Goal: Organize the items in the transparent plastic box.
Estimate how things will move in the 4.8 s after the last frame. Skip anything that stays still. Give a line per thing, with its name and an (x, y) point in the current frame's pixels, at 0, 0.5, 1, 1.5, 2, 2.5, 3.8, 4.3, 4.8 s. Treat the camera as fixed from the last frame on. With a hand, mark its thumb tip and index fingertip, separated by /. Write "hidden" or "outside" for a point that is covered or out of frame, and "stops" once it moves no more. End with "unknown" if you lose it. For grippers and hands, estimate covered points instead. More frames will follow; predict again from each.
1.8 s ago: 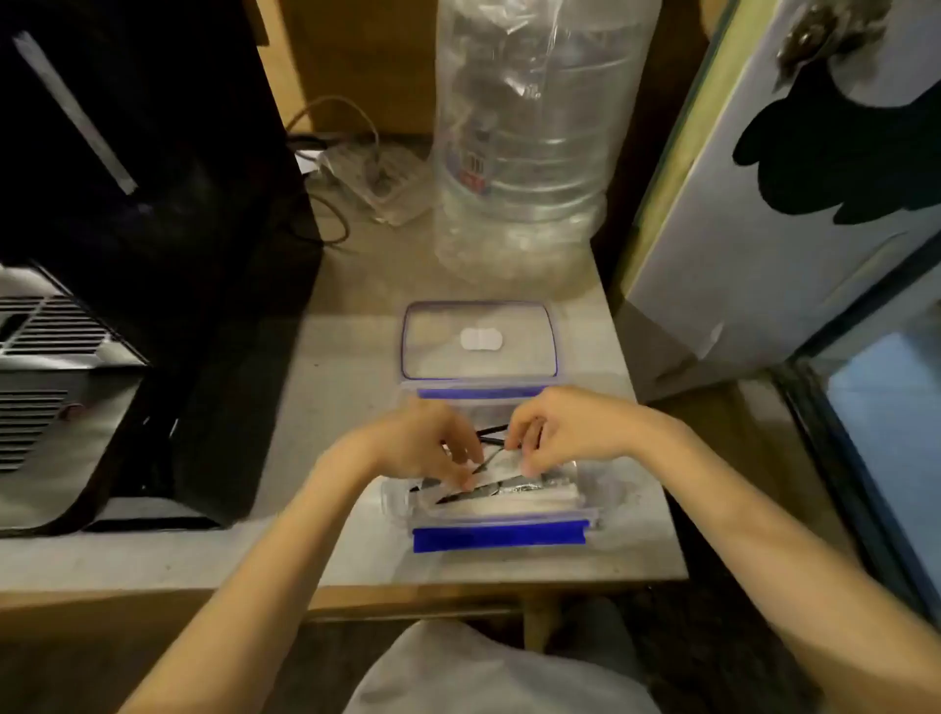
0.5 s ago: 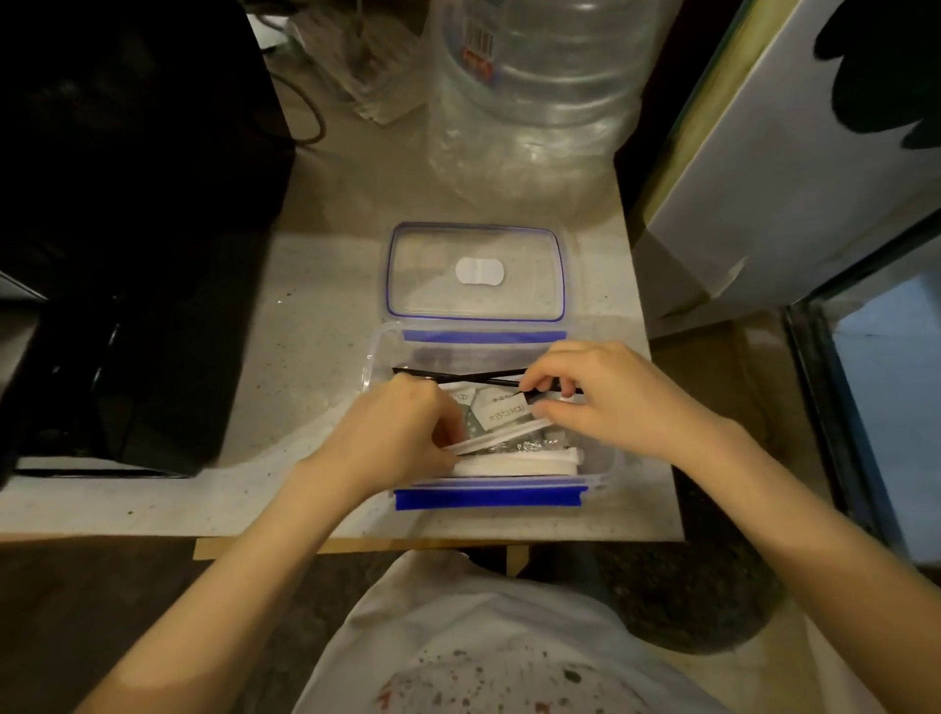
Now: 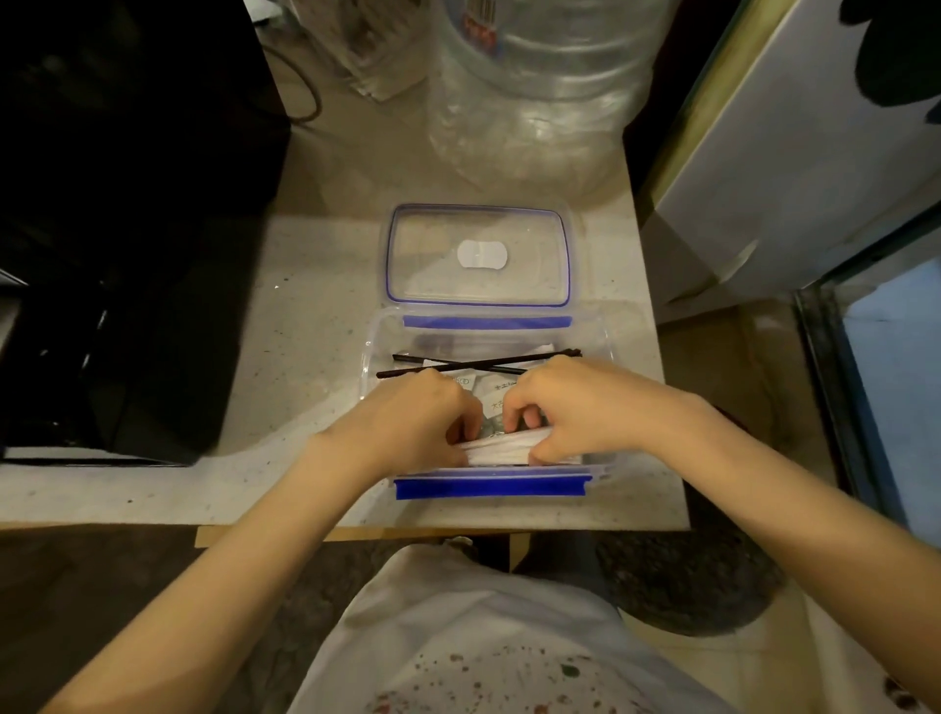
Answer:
bundle of white paper-wrapped straws: (500, 446) (494, 433) (489, 343) (476, 345) (473, 352) stops
stack of green and white sachets: (493, 400) (493, 400) (493, 400) (493, 400) (493, 400) (493, 400) (507, 407) (545, 381) (587, 379)
green and white sachet: (446, 403) (446, 403) (446, 403) (446, 403) (446, 403) (446, 403) hidden (464, 428) (469, 424)
left hand: (481, 447)/(482, 438) (479, 440)/(480, 433) (457, 339)/(463, 339) (411, 397)/(426, 375) (428, 389)/(423, 390) (473, 374)/(452, 362) (486, 411)/(470, 414) (475, 419)/(469, 391) (471, 420)/(464, 376)
right hand: (518, 455)/(501, 432) (516, 435)/(508, 432) (524, 349)/(511, 331) (539, 408)/(519, 379) (491, 364)/(486, 354) (489, 361)/(487, 357) (508, 412)/(505, 384) (546, 373)/(536, 350) (571, 367)/(557, 356)

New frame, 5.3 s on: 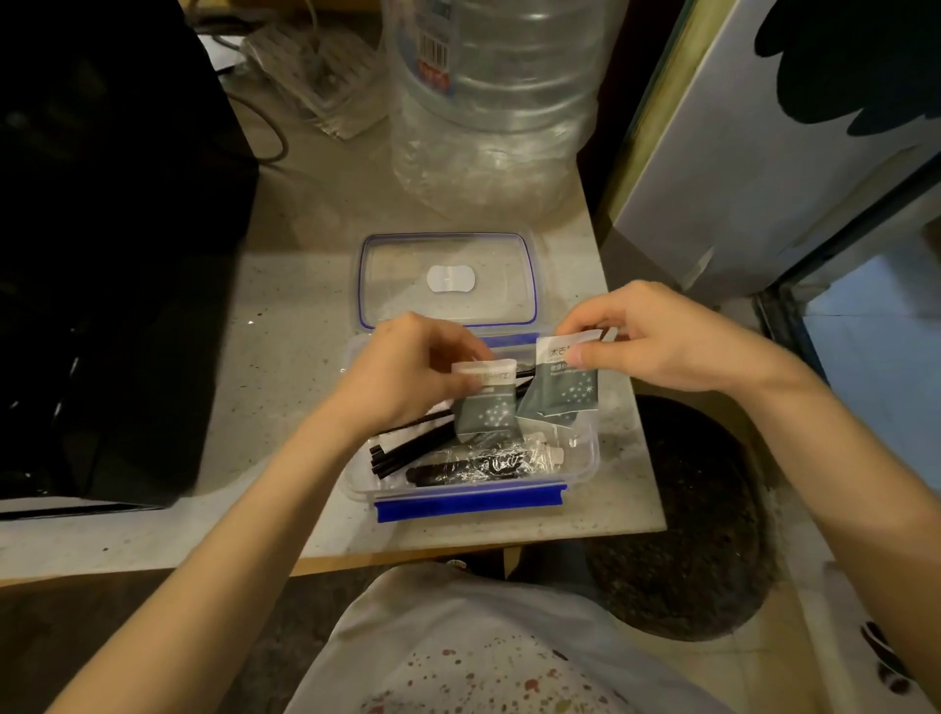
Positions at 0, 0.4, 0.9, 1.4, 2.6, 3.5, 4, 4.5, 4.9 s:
stack of green and white sachets: (563, 377) (540, 405) (554, 378) (562, 370) (560, 357) (604, 346) (608, 328) (630, 298) (607, 320)
green and white sachet: (485, 399) (517, 418) hidden hidden hidden hidden hidden hidden hidden
long white paper-wrapped straws: hidden hidden hidden hidden (534, 451) hidden hidden (516, 427) (478, 337)
black plastic cutlery in clear wrappers: (478, 465) (478, 465) (475, 466) (474, 467) hidden hidden hidden (447, 443) (448, 449)
left hand: (482, 383)/(492, 361) (515, 401)/(530, 375) (518, 460)/(515, 446) (512, 473)/(532, 440) (538, 431)/(506, 449) (547, 437)/(532, 433) (544, 430)/(550, 415) (556, 393)/(575, 385) (442, 275)/(458, 261)
right hand: (557, 356)/(537, 353) (530, 384)/(509, 380) (552, 358)/(532, 341) (560, 348)/(541, 335) (556, 324)/(533, 323) (601, 322)/(582, 310) (602, 302)/(579, 289) (622, 273)/(601, 259) (602, 286)/(581, 269)

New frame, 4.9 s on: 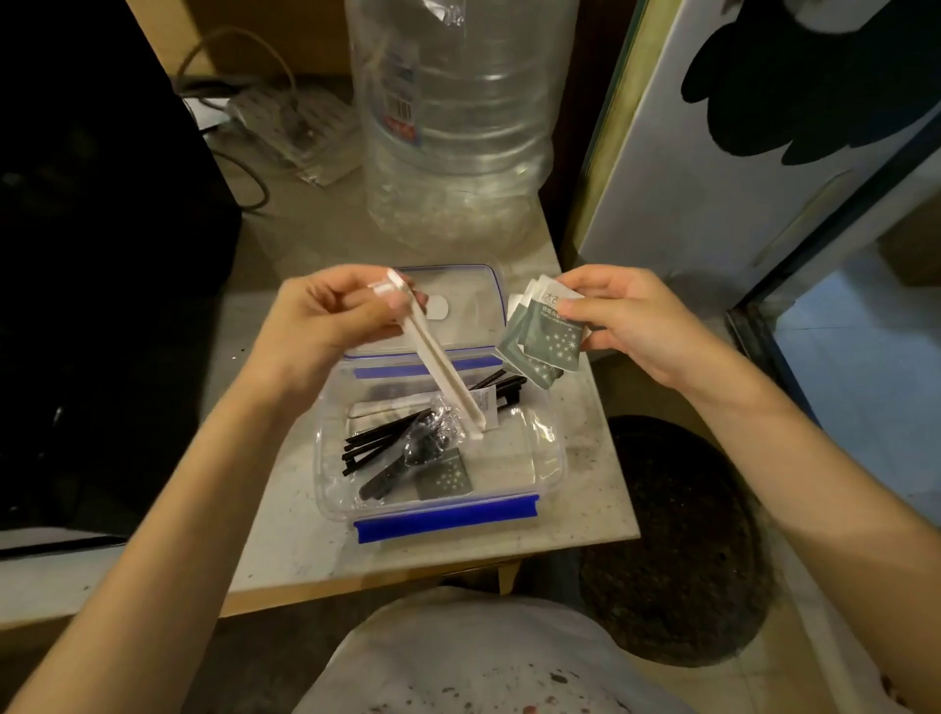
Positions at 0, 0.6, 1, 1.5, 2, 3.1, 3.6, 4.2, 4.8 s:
stack of green and white sachets: (545, 333) (493, 439) (492, 448) (486, 459) stops
green and white sachet: (479, 409) (479, 409) hidden hidden hidden (448, 427) (480, 397) (497, 444) hidden
long white paper-wrapped straws: (437, 355) (386, 372) (468, 374) (449, 384) (431, 386) (416, 396) stops
black plastic cutlery in clear wrappers: (412, 453) (412, 453) (412, 453) (412, 453) (412, 453) (428, 469) stops
left hand: (405, 303)/(419, 289) (425, 323)/(432, 309) (472, 365)/(481, 359) (437, 383)/(429, 384) (403, 401)/(410, 405) (425, 472)/(427, 467) (416, 477)/(426, 468) (431, 446)/(429, 463) (417, 449)/(417, 461)
right hand: (556, 306)/(536, 292) (491, 414)/(471, 414) (504, 421)/(489, 412) (486, 419)/(472, 406) (437, 423)/(429, 402) (463, 416)/(444, 393) (496, 394)/(486, 388) (502, 428)/(481, 392) (450, 422)/(461, 434)

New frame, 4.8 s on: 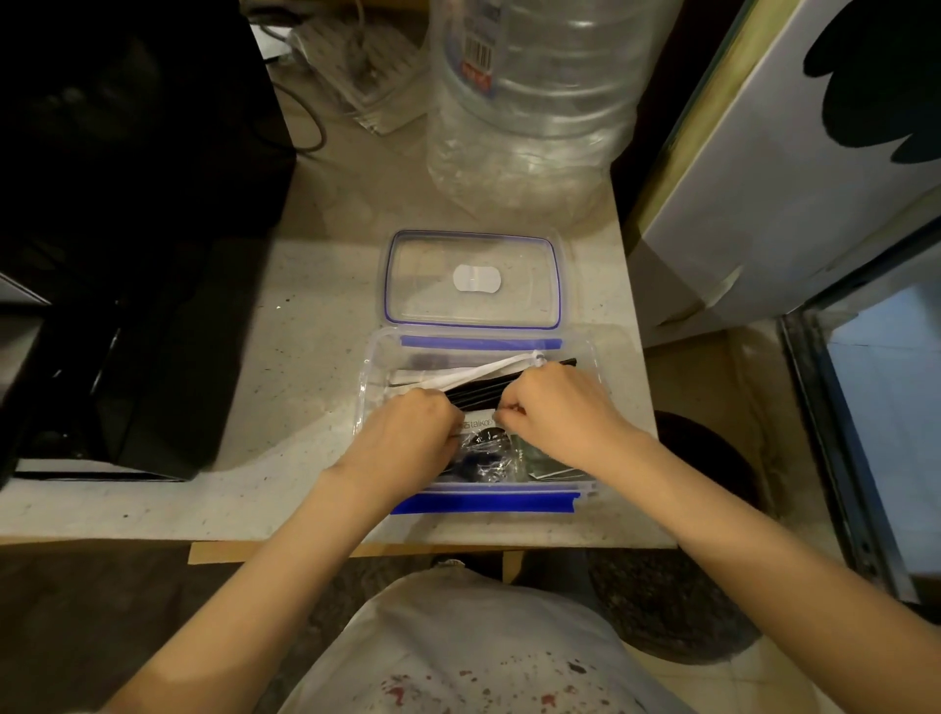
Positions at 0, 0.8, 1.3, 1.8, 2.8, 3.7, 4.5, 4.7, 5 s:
stack of green and white sachets: (548, 465) (548, 465) (548, 465) (548, 465) (548, 465) (565, 451) (565, 439) stops
green and white sachet: (479, 436) (469, 433) (475, 428) (532, 401) (530, 446) hidden hidden hidden hidden
black plastic cutlery in clear wrappers: (479, 461) (479, 464) (483, 459) (480, 459) (482, 466) hidden (500, 480) (493, 477) (484, 471)
left hand: (456, 426)/(454, 437) (453, 426)/(439, 424) (460, 424)/(443, 394) (469, 417)/(470, 413) (488, 447)/(494, 441) (527, 435)/(521, 409) (526, 454)/(529, 441) (537, 459)/(526, 448) (535, 459)/(530, 456)
right hand: (494, 404)/(503, 417) (478, 414)/(493, 411) (494, 405)/(494, 414) (563, 375)/(551, 366) (524, 431)/(490, 417) (539, 448)/(517, 415) (544, 463)/(544, 418) (553, 455)/(548, 421) (555, 452)/(532, 411)

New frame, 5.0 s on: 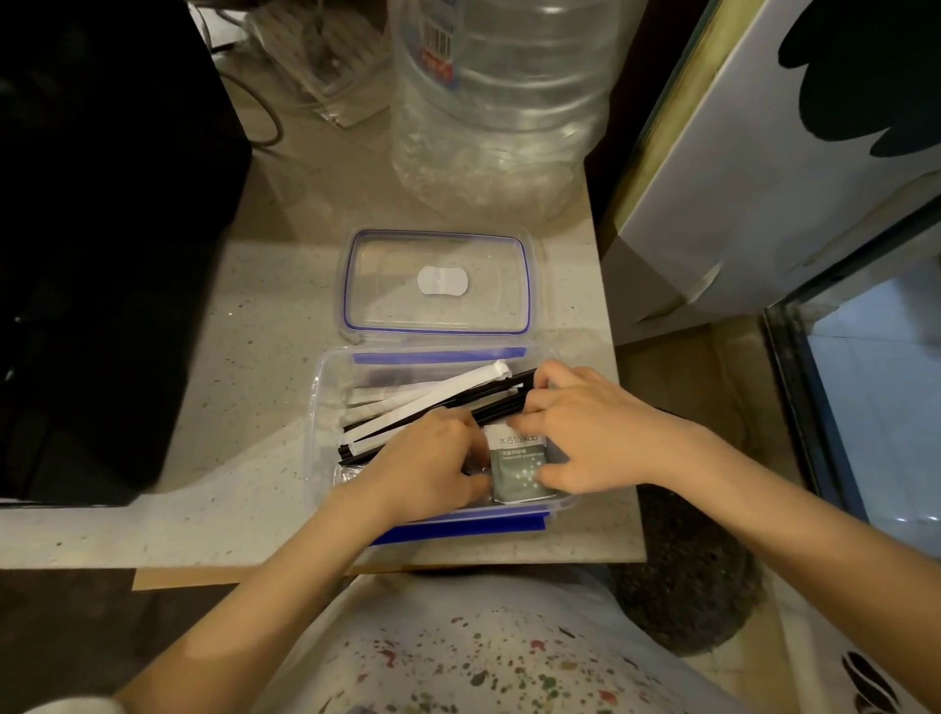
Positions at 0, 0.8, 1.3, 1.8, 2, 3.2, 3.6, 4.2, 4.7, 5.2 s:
bunch of black stirrers: (459, 405) (459, 405) (459, 405) (459, 405) (459, 405) (459, 405) (459, 405) (433, 434) (440, 433) (433, 439)
stack of green and white sachets: (519, 464) (515, 467) (502, 484) stops
long white paper-wrapped straws: (431, 397) (431, 397) (435, 398) (436, 384) (436, 380) (393, 395) stops
black plastic cutlery in clear wrappers: (443, 491) (408, 479) (412, 496) stops
single white paper-wrapped straw: (482, 402) (482, 402) (482, 402) (482, 402) (482, 402) (482, 402) (435, 403) (449, 381) (410, 373) (412, 386)
left hand: (499, 473)/(494, 468) (526, 498)/(490, 498) (423, 408)/(422, 376) (419, 377)/(420, 376) (416, 371)/(417, 366) (420, 408)/(425, 409) (399, 396)/(417, 391) (405, 412)/(396, 421) (435, 433)/(433, 413) (446, 438)/(446, 430)
right hand: (519, 466)/(498, 421) (513, 470)/(493, 412) (466, 379)/(466, 370) (475, 412)/(474, 408) (477, 415)/(464, 393) (470, 420)/(464, 420) (493, 418)/(465, 409) (527, 340)/(511, 338) (512, 382)/(479, 371) (475, 409)/(469, 393)

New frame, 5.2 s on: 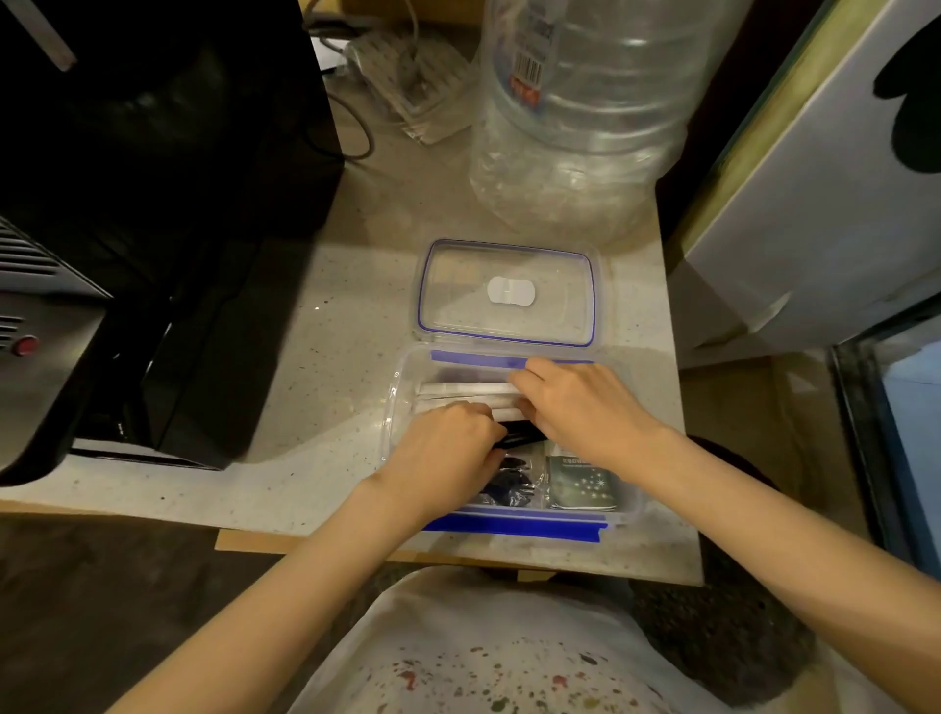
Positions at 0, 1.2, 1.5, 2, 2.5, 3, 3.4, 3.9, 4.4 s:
bunch of black stirrers: (516, 433) (514, 429) (514, 429) (514, 429) (514, 429) (514, 429) (534, 423) (512, 423) (508, 426)
long white paper-wrapped straws: (478, 389) (491, 382) (519, 380) (524, 385) (527, 385) (545, 384) (508, 382) stops
left hand: (510, 439)/(508, 433) (461, 394)/(474, 376) (456, 384)/(465, 382) (438, 460)/(453, 423) (469, 384)/(479, 378) (488, 389)/(502, 378) (501, 415)/(499, 414) (488, 434)/(490, 420) (480, 433)/(486, 421)
right hand: (536, 415)/(532, 400) (517, 394)/(500, 384) (568, 402)/(560, 390) (569, 409)/(561, 365) (557, 419)/(565, 369) (567, 416)/(569, 366) (589, 398)/(572, 373) (520, 425)/(508, 416) (523, 421)/(521, 415)

